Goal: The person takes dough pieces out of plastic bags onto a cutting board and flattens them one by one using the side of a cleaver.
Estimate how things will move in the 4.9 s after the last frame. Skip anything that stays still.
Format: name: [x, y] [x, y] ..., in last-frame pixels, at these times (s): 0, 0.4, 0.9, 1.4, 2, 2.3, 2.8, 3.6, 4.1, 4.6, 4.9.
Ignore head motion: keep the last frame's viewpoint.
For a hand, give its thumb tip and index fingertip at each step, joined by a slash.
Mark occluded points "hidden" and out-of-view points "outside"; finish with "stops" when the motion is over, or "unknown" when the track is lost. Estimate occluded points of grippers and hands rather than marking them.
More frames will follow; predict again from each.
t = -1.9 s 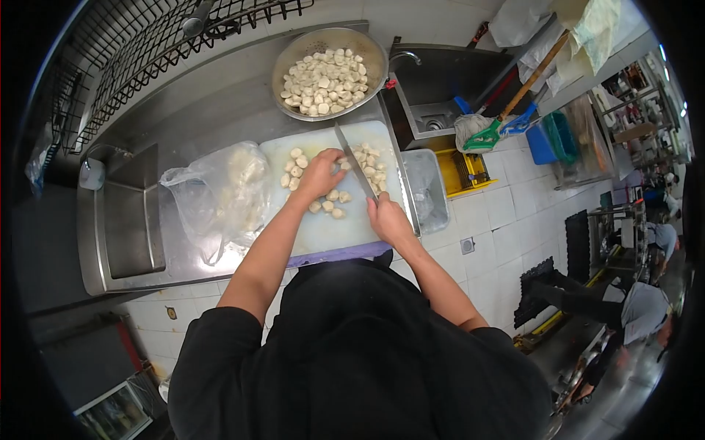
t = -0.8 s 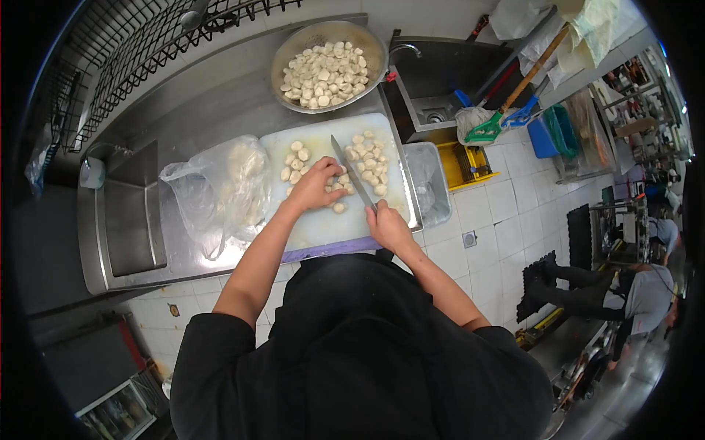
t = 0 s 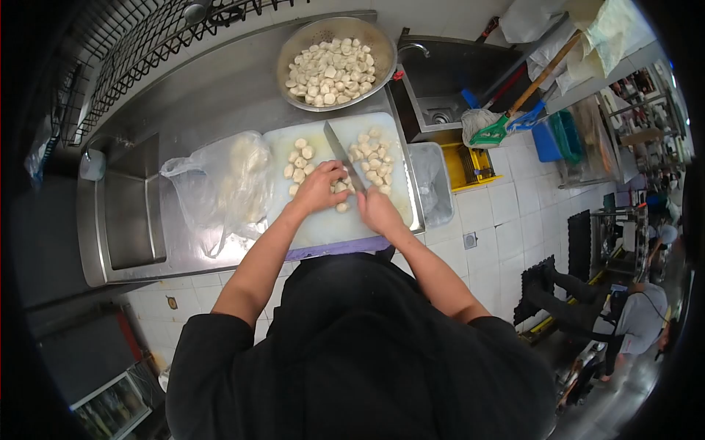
steel cleaver with dark handle: [346, 161] [356, 165] [352, 176] [350, 183] [355, 168] [350, 182] [349, 191] [346, 174] [348, 190] stops
left hand: [348, 192]/[346, 175] [348, 185]/[344, 167] [343, 196]/[341, 177] [342, 196]/[340, 180] [350, 198]/[344, 178] [341, 201]/[335, 185] [340, 201]/[336, 187] [342, 194]/[336, 185] [336, 202]/[334, 192] [351, 226]/[343, 203] [348, 222]/[340, 202]
right hand: [358, 193]/[368, 196] [370, 203]/[380, 207] [367, 212]/[378, 215] [366, 223]/[379, 228] [368, 206]/[380, 210] [366, 217]/[378, 221] [367, 230]/[380, 234] [362, 209]/[374, 211] [367, 224]/[379, 227] [366, 224]/[378, 227] [369, 230]/[382, 232]

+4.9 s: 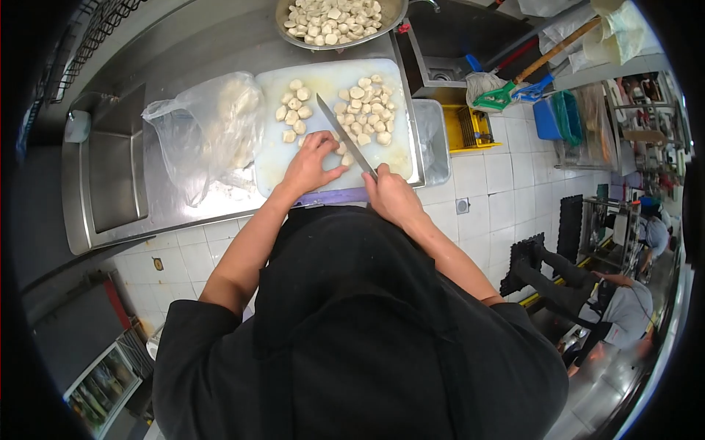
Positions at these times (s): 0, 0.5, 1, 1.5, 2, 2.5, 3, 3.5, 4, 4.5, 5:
steel cleaver with dark handle: [347, 137] [337, 132] [348, 147] [346, 140] [341, 149] [333, 145] [348, 122] [334, 124] [326, 125] [326, 132] [330, 106]
left hand: [344, 168]/[336, 146] [343, 163]/[337, 144] [315, 157]/[311, 136] [331, 152]/[325, 137] [328, 151]/[323, 138] [322, 146]/[323, 132] [330, 133]/[331, 121] [318, 140]/[320, 110] [313, 151]/[313, 127] [317, 145]/[317, 124] [319, 146]/[320, 122]
right hand: [367, 177]/[381, 181] [355, 168]/[368, 171] [368, 183]/[381, 188] [367, 178]/[380, 183] [359, 192]/[375, 195] [335, 189]/[347, 198] [354, 165]/[365, 174] [338, 164]/[349, 172] [325, 165]/[338, 173] [333, 176]/[346, 184] [336, 144]/[349, 152]

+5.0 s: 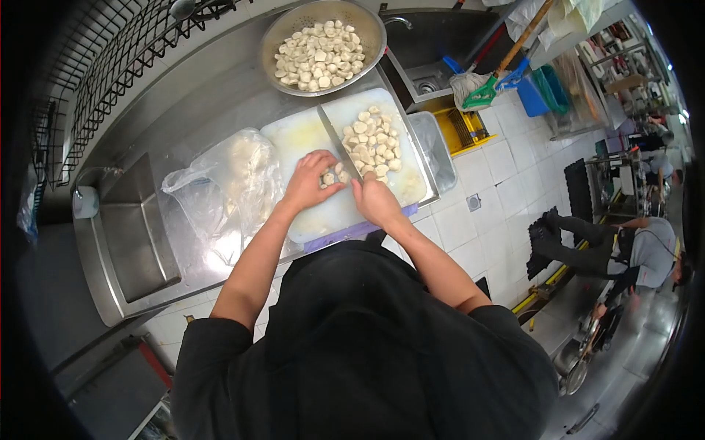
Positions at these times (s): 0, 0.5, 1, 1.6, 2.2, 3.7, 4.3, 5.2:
steel cleaver with dark handle: [340, 147] [331, 173] [324, 157] [307, 170] [309, 190] [395, 166] [376, 65] [374, 179]
pile of pale dough pieces: [372, 142] [372, 142] [372, 142] [372, 142] [372, 142] [356, 160] [362, 160] [344, 166]
left hand: [339, 186]/[334, 164] [328, 188]/[322, 172] [321, 195]/[311, 176] [317, 199]/[309, 182] [303, 204]/[302, 194] [412, 145]/[395, 125] [365, 34]/[355, 24] [384, 154]/[374, 138]
right hand: [355, 181]/[367, 186] [350, 211]/[364, 212] [344, 192]/[357, 192] [328, 205]/[343, 206] [333, 224]/[347, 223] [403, 197]/[404, 210] [383, 97]/[381, 116] [382, 207]/[383, 222]

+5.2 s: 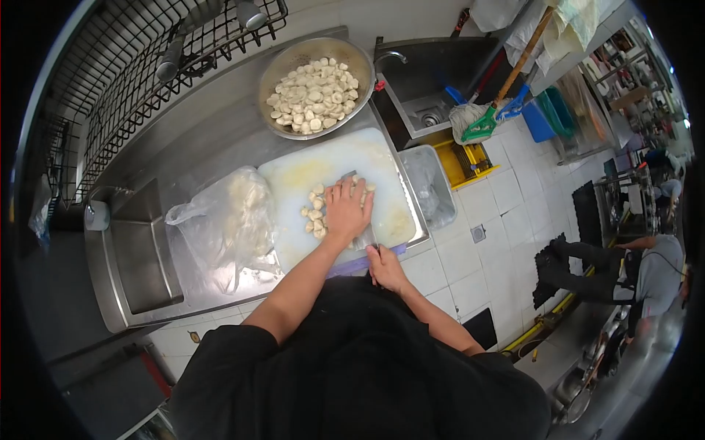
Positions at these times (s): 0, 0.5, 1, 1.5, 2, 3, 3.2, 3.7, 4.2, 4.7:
steel cleaver with dark handle: [362, 220] [352, 124] [415, 200] [375, 225] [347, 218] [375, 228] [354, 230] [333, 169] [345, 205] [280, 225]
pile of pale dough pieces: [331, 209] [328, 220] [333, 218] [334, 220] [328, 216] [328, 231] [331, 225] [299, 118] hidden hidden
left hand: [371, 196]/[362, 180] [354, 80]/[344, 67] [345, 211]/[335, 184] [358, 237]/[342, 197] [348, 201]/[336, 190] [338, 224]/[324, 198] [353, 232]/[330, 212] [325, 106]/[318, 94] [208, 218]/[196, 214] [278, 236]/[276, 227]
right hand: [369, 248]/[371, 262] [358, 149]/[354, 170] [413, 224]/[423, 227] [394, 257]/[398, 267] [361, 248]/[367, 260] [395, 262]/[396, 275] [372, 264]/[375, 276] [355, 202]/[356, 217] [375, 239]/[386, 239] [247, 219]/[244, 210]

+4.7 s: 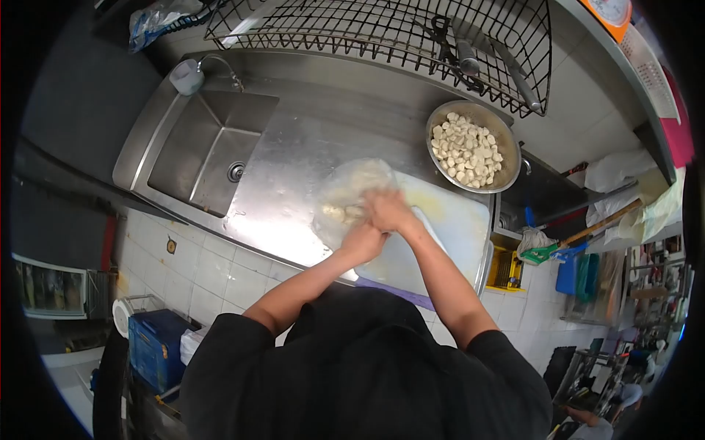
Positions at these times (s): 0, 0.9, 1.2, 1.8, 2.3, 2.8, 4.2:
steel cleaver with dark handle: [427, 225] [427, 225] [427, 225] [427, 225] [427, 225] [445, 250] [445, 254]
large translucent plastic bag: [352, 203] [358, 199] [355, 193] [351, 200] [353, 180] stops
small clear bag of dough pieces: [369, 178] [370, 171] [371, 173] [438, 219] [399, 243] [400, 235] [410, 228]
left hand: [383, 237]/[383, 228] [362, 220]/[350, 189] [354, 217]/[350, 193] [338, 224]/[340, 198] [351, 196]/[350, 180] [419, 269]/[436, 241] [512, 300]/[518, 285]
right hand: [370, 204]/[369, 195] [383, 196]/[378, 184] [374, 189]/[375, 178] [465, 210]/[449, 197] [421, 253]/[423, 247] [434, 279]/[443, 273] [505, 353]/[504, 355]

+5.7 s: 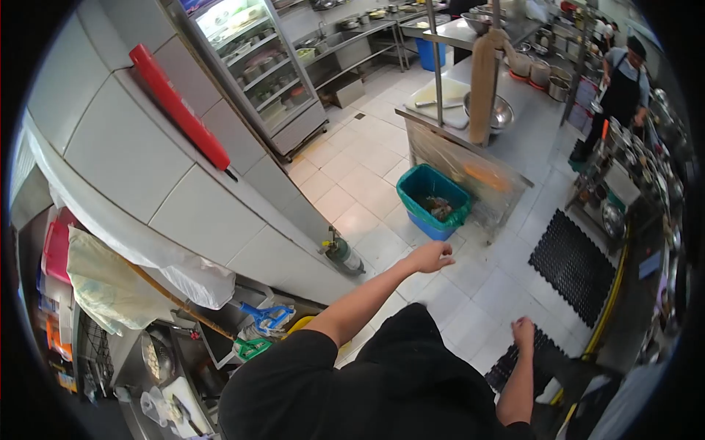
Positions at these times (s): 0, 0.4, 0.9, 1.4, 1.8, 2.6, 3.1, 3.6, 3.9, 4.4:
small clear bag of dough pieces: [176, 412] [176, 412] [176, 412] [176, 412] [176, 412] [176, 412] [176, 412] [179, 408] [171, 415] [162, 423]
left hand: [451, 266]/[448, 257] [485, 124]/[473, 109] [483, 105]/[484, 108] [426, 213]/[421, 209] [369, 358]/[366, 361] outside outside outside outside [154, 421]/[163, 418]
right hand: [513, 323]/[518, 323] [503, 221]/[509, 214] [495, 120]/[503, 110] [482, 87]/[485, 87] [493, 108]/[496, 106] [316, 415]/[317, 409] [225, 433]/[227, 431] [173, 399]/[177, 391] [170, 407]/[173, 404] [172, 438]/[171, 436]

